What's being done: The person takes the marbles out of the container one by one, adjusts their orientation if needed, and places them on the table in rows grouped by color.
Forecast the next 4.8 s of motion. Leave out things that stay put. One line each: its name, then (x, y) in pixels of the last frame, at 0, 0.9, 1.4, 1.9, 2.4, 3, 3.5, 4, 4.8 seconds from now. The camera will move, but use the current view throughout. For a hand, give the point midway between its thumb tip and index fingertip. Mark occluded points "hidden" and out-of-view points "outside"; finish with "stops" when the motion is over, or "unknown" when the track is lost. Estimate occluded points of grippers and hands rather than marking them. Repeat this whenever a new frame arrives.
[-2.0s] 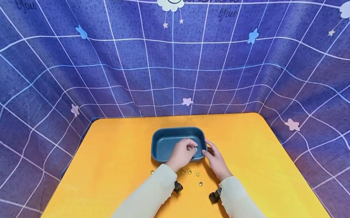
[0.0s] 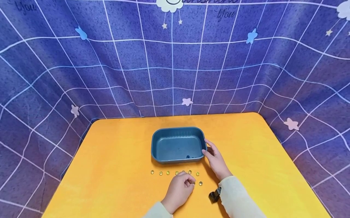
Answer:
left hand: (191, 183) (191, 184) (192, 183) (190, 166) (194, 150) (196, 149) (196, 152) (197, 153) (197, 155)

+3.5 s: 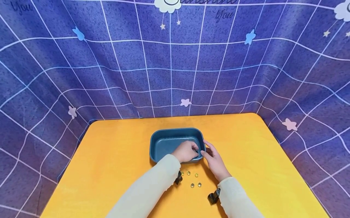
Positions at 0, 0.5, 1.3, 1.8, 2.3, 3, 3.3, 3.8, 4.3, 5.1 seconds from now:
blue glass marble: hidden hidden hidden hidden (198, 146) (195, 153) (192, 160) (187, 173) (186, 180) (184, 183)
left hand: (195, 153) (196, 154) (196, 156) (197, 153) (196, 148) (192, 154) (190, 160) (186, 173) (184, 180) (183, 184)

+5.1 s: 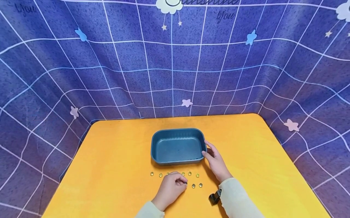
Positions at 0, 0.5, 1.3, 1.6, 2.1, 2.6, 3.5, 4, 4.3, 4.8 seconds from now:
left hand: (184, 184) (184, 184) (184, 182) (184, 179) (183, 162) (189, 152) (193, 157) stops

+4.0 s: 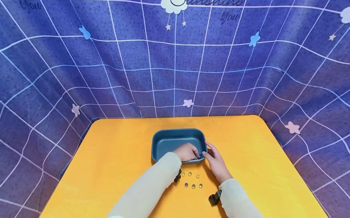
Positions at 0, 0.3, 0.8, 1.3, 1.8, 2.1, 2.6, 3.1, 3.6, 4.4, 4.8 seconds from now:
blue glass marble: hidden hidden hidden (198, 153) (194, 151) (189, 156) (184, 169) (179, 181) (178, 183) stops
left hand: (194, 159) (195, 159) (195, 158) (195, 154) (191, 151) (187, 156) (181, 169) (177, 181) (176, 183) (176, 184) (175, 181)

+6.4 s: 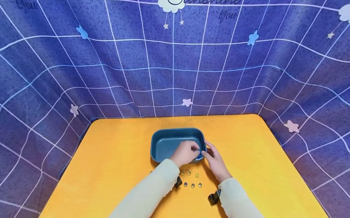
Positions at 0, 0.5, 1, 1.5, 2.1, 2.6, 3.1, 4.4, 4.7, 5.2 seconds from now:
blue glass marble: (200, 155) hidden hidden hidden hidden (199, 148) (195, 142) (167, 181) stops
left hand: (196, 151) (198, 151) (197, 151) (198, 155) (197, 155) (196, 151) (192, 144) (165, 181) (165, 183) (165, 184)

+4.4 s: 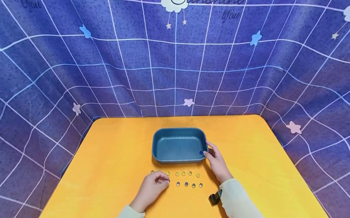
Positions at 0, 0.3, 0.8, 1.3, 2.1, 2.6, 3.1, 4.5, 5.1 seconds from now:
left hand: (166, 180) (166, 182) (166, 184) (167, 183) (167, 182) (177, 167) (192, 153) (197, 154) (199, 157)

